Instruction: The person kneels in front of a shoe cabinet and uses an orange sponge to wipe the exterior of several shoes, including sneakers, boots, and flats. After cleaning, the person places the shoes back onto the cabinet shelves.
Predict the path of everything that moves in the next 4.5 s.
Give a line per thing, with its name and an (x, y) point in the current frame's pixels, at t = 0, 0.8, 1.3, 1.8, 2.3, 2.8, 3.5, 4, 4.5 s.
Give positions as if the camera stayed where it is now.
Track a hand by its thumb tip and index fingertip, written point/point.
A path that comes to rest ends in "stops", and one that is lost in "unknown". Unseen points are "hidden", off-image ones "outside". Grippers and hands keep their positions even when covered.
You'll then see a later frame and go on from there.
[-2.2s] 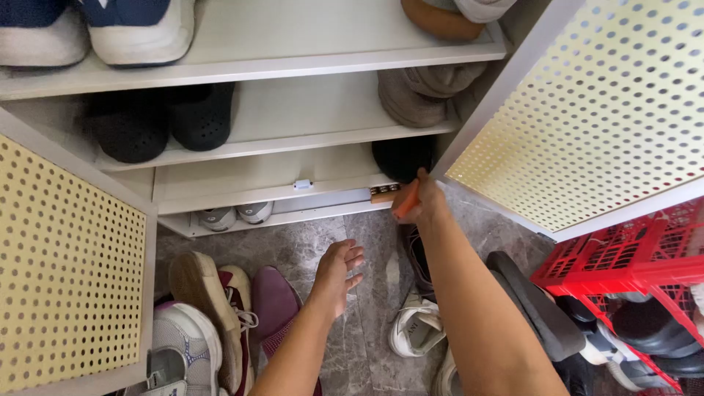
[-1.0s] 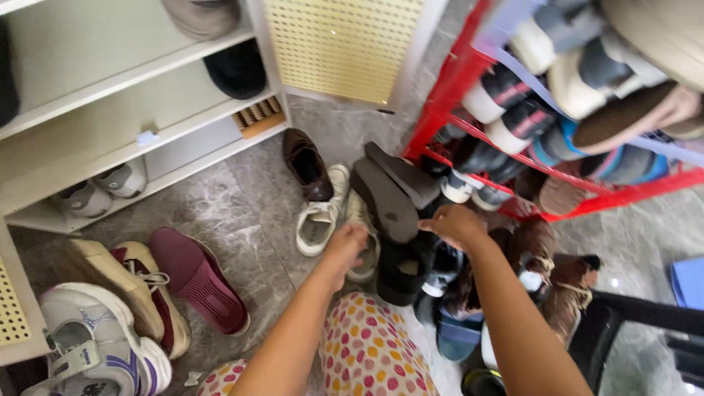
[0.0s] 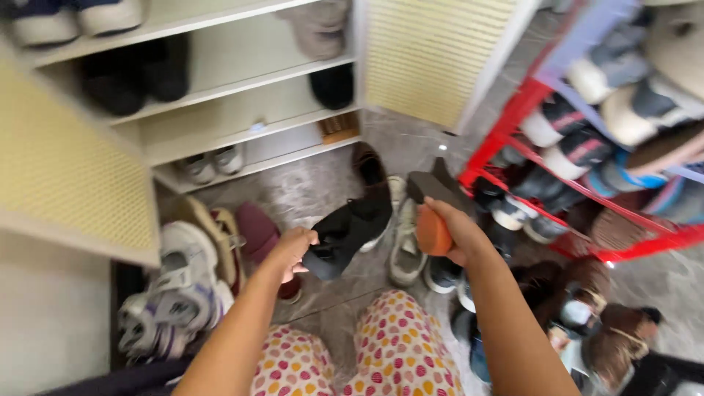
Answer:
orange sponge: (432, 231) (354, 207) (350, 198) (307, 223) (322, 152) (365, 134) (330, 192) (336, 127) (339, 202)
black lace-up shoe: (347, 233) (314, 219) (319, 219) (318, 209) (286, 202) (308, 197) (285, 175) (317, 208) (305, 136)
maroon insole: (262, 242) (291, 233) (299, 219) stops
left hand: (317, 241)/(316, 238) (333, 239)/(315, 237) (320, 228)/(313, 225) (291, 217)/(303, 216) (284, 212)/(288, 202) (278, 204)/(287, 202) (263, 197)/(275, 180) (310, 203)/(324, 208) (297, 144)/(311, 141)
right hand: (430, 198)/(419, 210) (360, 180)/(350, 196) (347, 191)/(352, 181) (323, 235)/(310, 217) (321, 153)/(320, 138) (344, 141)/(345, 136) (337, 179)/(331, 162) (334, 126)/(331, 115) (338, 171)/(340, 182)

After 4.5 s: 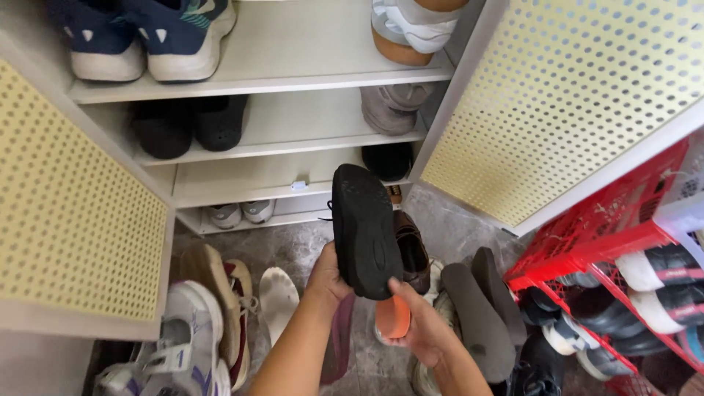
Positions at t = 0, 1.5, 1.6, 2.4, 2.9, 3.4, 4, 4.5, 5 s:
orange sponge: (393, 316) (400, 215) (404, 219) (490, 333) (429, 336) (411, 334) (430, 344) hidden hidden
black lace-up shoe: (365, 231) (398, 153) stops
white lace-up sneaker: (406, 319) (406, 319) (406, 319) (414, 310) (409, 307) (405, 304) (404, 313) (401, 300) (397, 291)
white lace-up sneaker: (438, 341) (438, 341) (438, 341) (438, 341) (438, 341) (449, 334) (437, 327) (434, 301) (429, 294)
left hand: (351, 233)/(366, 232) (403, 160)/(379, 137) (403, 164)/(379, 143) (418, 320)/(425, 302) (390, 342)/(397, 332) (387, 335)/(392, 328) (383, 361)/(389, 348) (378, 344)/(383, 333) (376, 324)/(382, 320)
right hand: (398, 280)/(394, 286) (401, 201)/(407, 194) (404, 206)/(410, 198) (495, 325)/(479, 309) (414, 361)/(415, 339) (405, 360)/(399, 343) (423, 370)/(418, 354) (408, 349)/(403, 331) (403, 330)/(398, 326)

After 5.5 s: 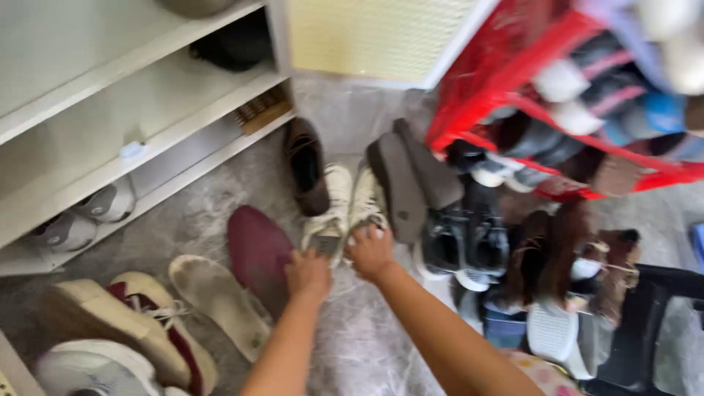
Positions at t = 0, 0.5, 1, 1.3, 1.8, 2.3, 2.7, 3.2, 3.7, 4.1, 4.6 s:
orange sponge: hidden hidden hidden hidden hidden (659, 193) (692, 113) outside (451, 230) (570, 65) (497, 262)
dark gray Nike sneaker: (484, 236) (484, 236) (464, 258) (455, 279) (446, 264) (509, 178) (413, 163) (299, 144) (261, 140) (274, 176) (273, 184)
white lace-up sneaker: (327, 216) (321, 245) stops
white lace-up sneaker: (366, 207) (369, 240) stops
left hand: (325, 273)/(324, 259) (507, 293)/(492, 258) (468, 295)/(462, 273) (463, 314)/(451, 289) (444, 267)/(440, 275) (541, 223)/(565, 213) (491, 266)/(506, 194) (202, 266)/(315, 221) (114, 213)/(254, 147) (392, 227)/(359, 193) (396, 223)/(370, 195)
right hand: (352, 263)/(345, 251) (540, 229)/(518, 216) (597, 238)/(575, 227) (585, 238)/(563, 225) (589, 247)/(569, 233) outside/(638, 148) outside unknown

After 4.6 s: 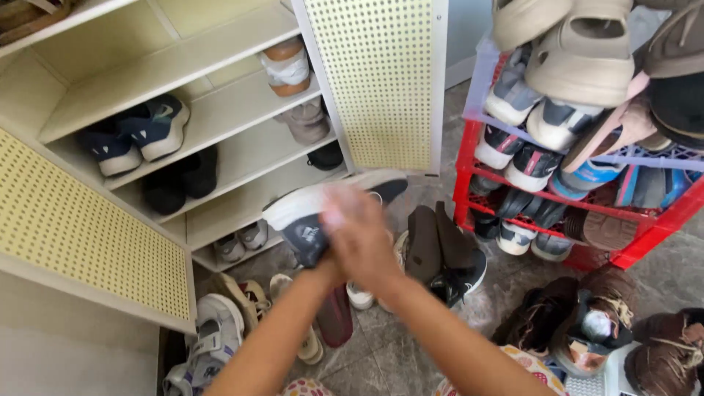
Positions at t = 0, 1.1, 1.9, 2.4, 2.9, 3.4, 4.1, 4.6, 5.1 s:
orange sponge: (333, 209) (362, 200) (317, 248) (280, 224) hidden hidden (281, 166) (467, 257) (531, 292)
dark gray Nike sneaker: (324, 215) (359, 195) (279, 182) (227, 175) (232, 130) (207, 103) stops
dark gray Nike sneaker: (460, 280) (460, 280) hidden hidden hidden hidden hidden (436, 294) (461, 294)
left hand: (370, 233)/(361, 219) (359, 204)/(376, 203) (231, 187)/(239, 159) (197, 174)/(202, 154) (215, 116)/(224, 113) (211, 137)/(206, 120) (255, 150)/(241, 120) (439, 293)/(443, 282) (448, 336)/(447, 331)
right hand: (340, 225)/(334, 205) (365, 219)/(359, 193) (321, 267)/(309, 250) (253, 224)/(281, 213) (228, 178)/(252, 178) (217, 119)/(251, 127) (271, 167)/(274, 162) (468, 239)/(461, 231) (527, 275)/(517, 266)

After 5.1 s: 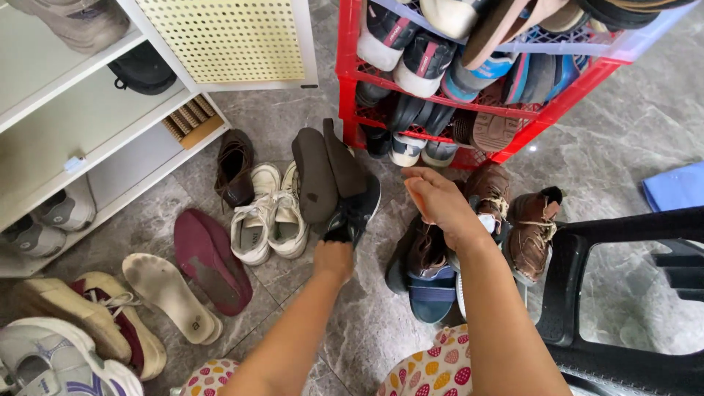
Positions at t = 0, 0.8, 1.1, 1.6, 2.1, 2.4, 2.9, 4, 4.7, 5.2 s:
orange sponge: (417, 199) (392, 195) (351, 144) (253, 76) (122, 130) (152, 113) (48, 184) (126, 118) (229, 142) (85, 170)
dark gray Nike sneaker: (352, 217) (352, 225) (314, 179) (152, 171) (111, 189) (149, 185) (101, 188) (6, 87) (16, 61) (43, 163)
left hand: (347, 261)/(345, 256) (325, 232)/(333, 230) (283, 204)/(295, 188) (149, 216)/(166, 197) (191, 201)/(194, 203) (218, 211)/(214, 195) (198, 207)/(210, 193) outside/(19, 73) (10, 71)/(103, 73) (101, 132)/(119, 143)
right hand: (411, 182)/(401, 174) (388, 183)/(378, 177) (345, 152)/(355, 117) (247, 66)/(247, 45) (118, 133)/(127, 118) (148, 119)/(164, 137) (86, 201)/(58, 151) (129, 140)/(118, 80) (233, 113)/(216, 99) (95, 212)/(33, 170)

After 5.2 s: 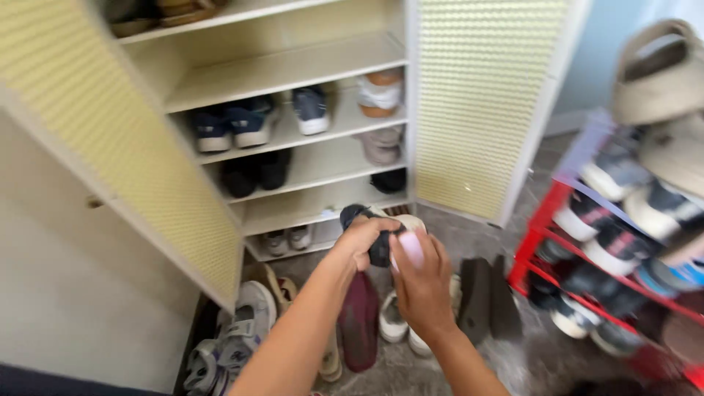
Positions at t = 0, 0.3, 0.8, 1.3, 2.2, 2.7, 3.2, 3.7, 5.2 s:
orange sponge: (407, 249) (421, 241) (352, 140) (334, 100) (347, 96) (345, 98) (344, 109) (450, 250) outside
dark gray Nike sneaker: (311, 110) (311, 110) (311, 110) (314, 105) (316, 109) (316, 107) (316, 108) (324, 118) hidden
dark gray Nike sneaker: (375, 231) (303, 170) (271, 138) (262, 122) (276, 110) (283, 109) (288, 111) (288, 126) hidden
left hand: (396, 222)/(395, 229) (321, 182)/(313, 167) (293, 156)/(294, 145) (293, 150)/(299, 140) (297, 118)/(293, 90) (302, 109)/(280, 94) (310, 122)/(276, 91) (398, 249)/(391, 223) outside
right hand: (395, 268)/(392, 241) (412, 255)/(415, 231) (345, 155)/(335, 147) (318, 114)/(333, 91) (338, 99)/(339, 92) (333, 111)/(338, 86) (334, 116)/(341, 86) (455, 247)/(462, 220) outside

